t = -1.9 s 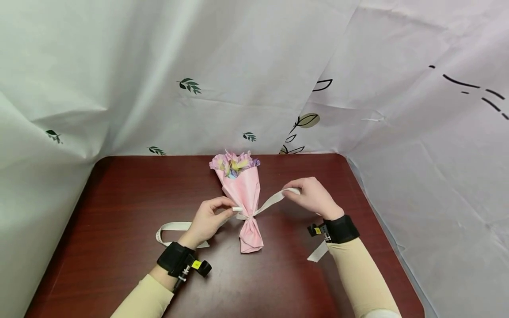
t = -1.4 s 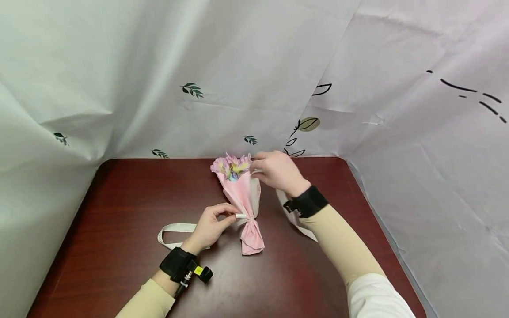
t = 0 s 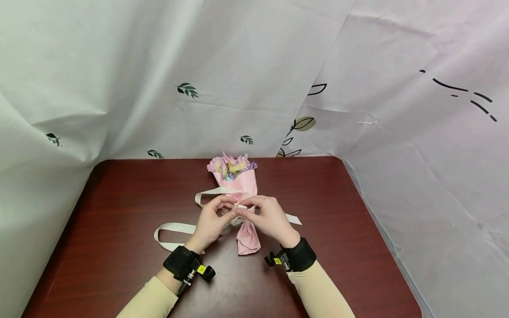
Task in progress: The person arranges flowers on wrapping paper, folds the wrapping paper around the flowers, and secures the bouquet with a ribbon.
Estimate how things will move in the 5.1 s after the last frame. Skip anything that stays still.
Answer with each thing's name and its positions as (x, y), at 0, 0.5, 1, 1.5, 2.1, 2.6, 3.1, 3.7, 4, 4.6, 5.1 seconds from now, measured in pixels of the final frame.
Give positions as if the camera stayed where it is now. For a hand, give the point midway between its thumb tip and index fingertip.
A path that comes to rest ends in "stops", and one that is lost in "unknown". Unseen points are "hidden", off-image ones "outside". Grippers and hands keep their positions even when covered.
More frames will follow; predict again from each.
flower bouquet wrapped in pink paper: (241, 193) (241, 193) (241, 193) (241, 193) (232, 196) stops
white printed ribbon: (240, 211) (237, 215) (235, 215) (233, 212) (227, 218) (222, 221) (219, 221) (218, 219) (218, 218) stops
left hand: (238, 209) (230, 205) (201, 209) (211, 220) (202, 203) (166, 203) (195, 240) (222, 206) (222, 207) (216, 202) (217, 203)
right hand: (237, 211) (239, 211) (240, 212) (240, 208) (245, 204) (247, 202) (228, 199) (222, 197) (221, 199) (211, 268) (212, 272)

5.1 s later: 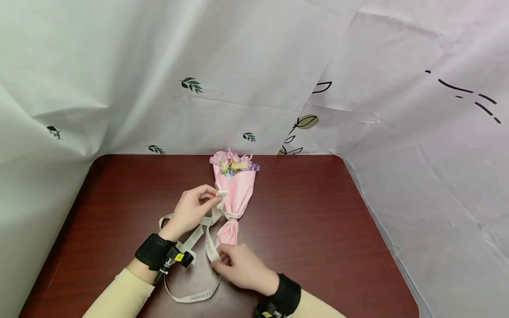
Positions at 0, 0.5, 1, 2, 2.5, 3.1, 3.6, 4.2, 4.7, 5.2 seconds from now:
white printed ribbon: (218, 214) (226, 220) (229, 215) (225, 221) (224, 218) (224, 215) (225, 214) (228, 215) stops
left hand: (220, 200) (222, 201) (223, 202) (226, 204) (225, 205) (224, 208) (223, 209) (225, 214) (229, 215) (231, 215)
right hand: (215, 269) (253, 233) (262, 203) (234, 228) (229, 216) (233, 218) (234, 216) (235, 209) (240, 214) (239, 217)

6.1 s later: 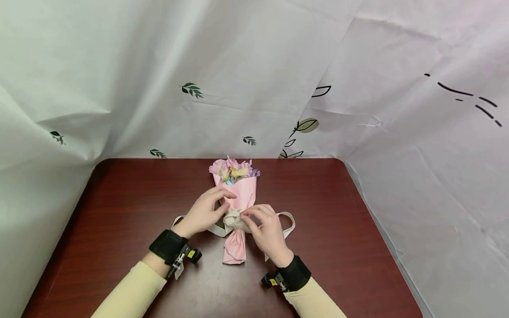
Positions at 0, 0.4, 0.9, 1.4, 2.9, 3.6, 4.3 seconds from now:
white printed ribbon: (234, 220) (235, 221) (236, 222) (238, 221) (238, 221) (246, 220) (250, 225)
left hand: (234, 205) (239, 208) (236, 215) (229, 211) (219, 207) (216, 209) (217, 211)
right hand: (242, 218) (244, 218) (246, 216) (259, 212) (268, 217) (282, 210) (272, 204)

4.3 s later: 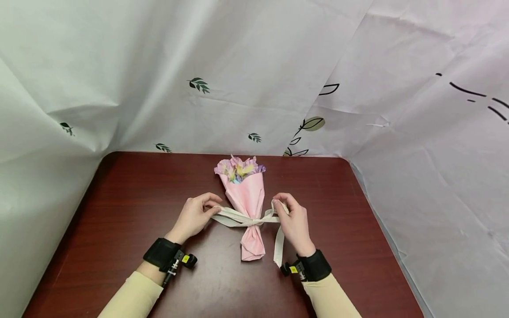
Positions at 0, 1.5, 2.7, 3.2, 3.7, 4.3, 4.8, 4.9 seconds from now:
white printed ribbon: (253, 222) (248, 222) (249, 223) (249, 221) (246, 226) (243, 225) (243, 221) (243, 221)
left hand: (221, 207) (207, 210) (207, 208) (207, 209) (201, 212) (196, 217) stops
right hand: (276, 202) (283, 223) (289, 219) (299, 208) (297, 209) (304, 213) stops

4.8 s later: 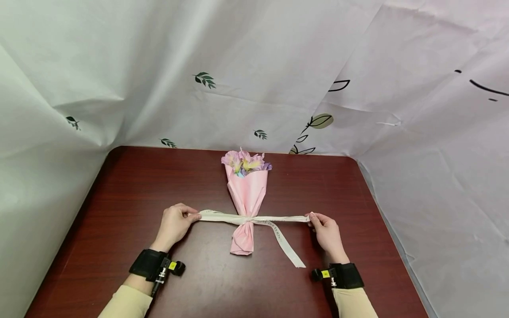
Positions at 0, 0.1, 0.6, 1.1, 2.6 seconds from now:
left hand: (198, 215) (198, 212) (206, 198) (201, 210) unknown
right hand: (311, 216) (310, 215) (307, 206) (304, 215) unknown

